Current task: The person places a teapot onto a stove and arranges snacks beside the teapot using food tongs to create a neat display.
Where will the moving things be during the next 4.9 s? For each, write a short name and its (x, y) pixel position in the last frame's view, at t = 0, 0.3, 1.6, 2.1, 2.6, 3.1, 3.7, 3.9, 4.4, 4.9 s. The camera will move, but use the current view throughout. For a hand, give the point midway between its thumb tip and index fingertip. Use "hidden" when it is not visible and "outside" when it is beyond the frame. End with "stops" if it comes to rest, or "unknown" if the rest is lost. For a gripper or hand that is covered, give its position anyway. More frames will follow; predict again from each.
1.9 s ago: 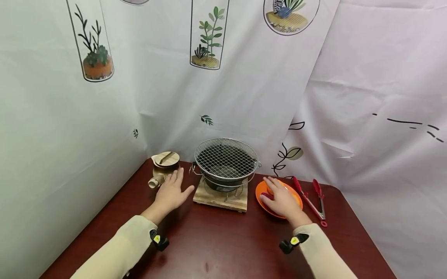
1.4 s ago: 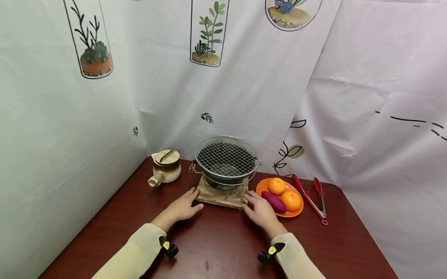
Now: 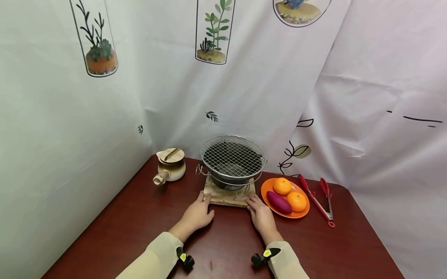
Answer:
ceramic teapot with wooden lid: (171, 165) (171, 165) (171, 165) (171, 165) (171, 165) (173, 164) (173, 163) (172, 163) (175, 159) (175, 155)
left hand: (208, 205) (208, 205) (201, 192) (170, 167) (159, 170) (159, 173) (159, 176) (159, 175) (161, 170) (161, 165)

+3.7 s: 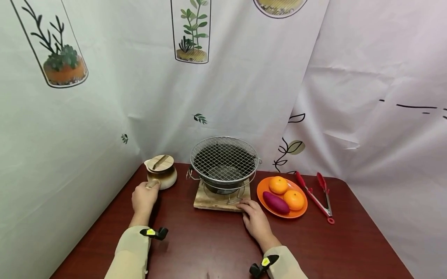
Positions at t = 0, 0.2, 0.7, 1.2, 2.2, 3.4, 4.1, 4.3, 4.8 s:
ceramic teapot with wooden lid: (162, 171) (161, 171) (164, 167) (163, 163) (163, 154) (167, 139) (179, 133) (183, 132) (195, 134)
left hand: (148, 186) (148, 185) (149, 180) (149, 175) (148, 164) (152, 149) (164, 143) (168, 142) (181, 143)

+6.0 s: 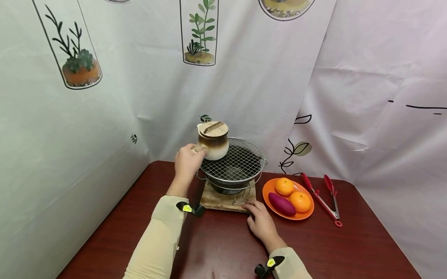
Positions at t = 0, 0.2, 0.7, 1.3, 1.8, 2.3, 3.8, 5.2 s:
ceramic teapot with wooden lid: (213, 140) (214, 141) (214, 141) (220, 135) stops
left hand: (200, 149) (200, 150) (201, 149) (206, 142) (208, 144) (208, 143) (189, 143) (204, 197)

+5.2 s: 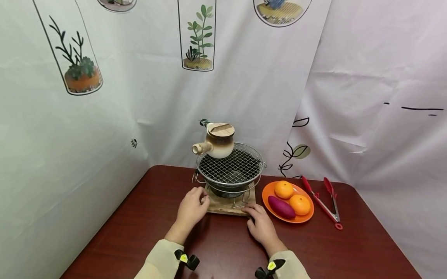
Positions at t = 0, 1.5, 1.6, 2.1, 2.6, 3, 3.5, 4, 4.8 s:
left hand: (203, 200) (215, 213) stops
right hand: (243, 217) (244, 218) (243, 217) (263, 200) (296, 194) (315, 198) (332, 205) stops

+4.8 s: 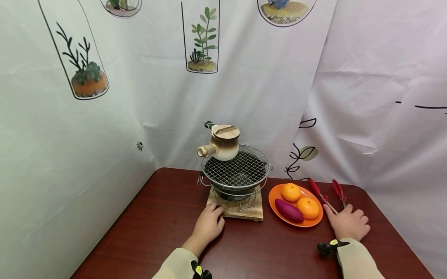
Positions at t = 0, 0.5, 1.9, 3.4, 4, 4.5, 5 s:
red-tipped metal tongs: (333, 204) (334, 204) (355, 199) (341, 212) (341, 220) stops
right hand: (339, 210) (339, 209) (362, 205) (357, 218) (350, 225) (348, 230) (348, 230)

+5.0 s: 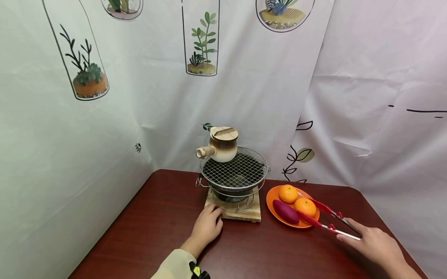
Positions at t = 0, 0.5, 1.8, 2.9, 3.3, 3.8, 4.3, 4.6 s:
red-tipped metal tongs: (336, 221) (340, 217) (338, 194) (325, 178) (319, 173) (307, 167) (293, 162) (284, 160)
orange: (305, 208) (309, 203) (306, 182) (294, 167) (288, 163) (278, 158) (266, 154) (258, 153)
right hand: (344, 230) (349, 225) (347, 202) (333, 185) (327, 180) (314, 174) (298, 169) (290, 166)

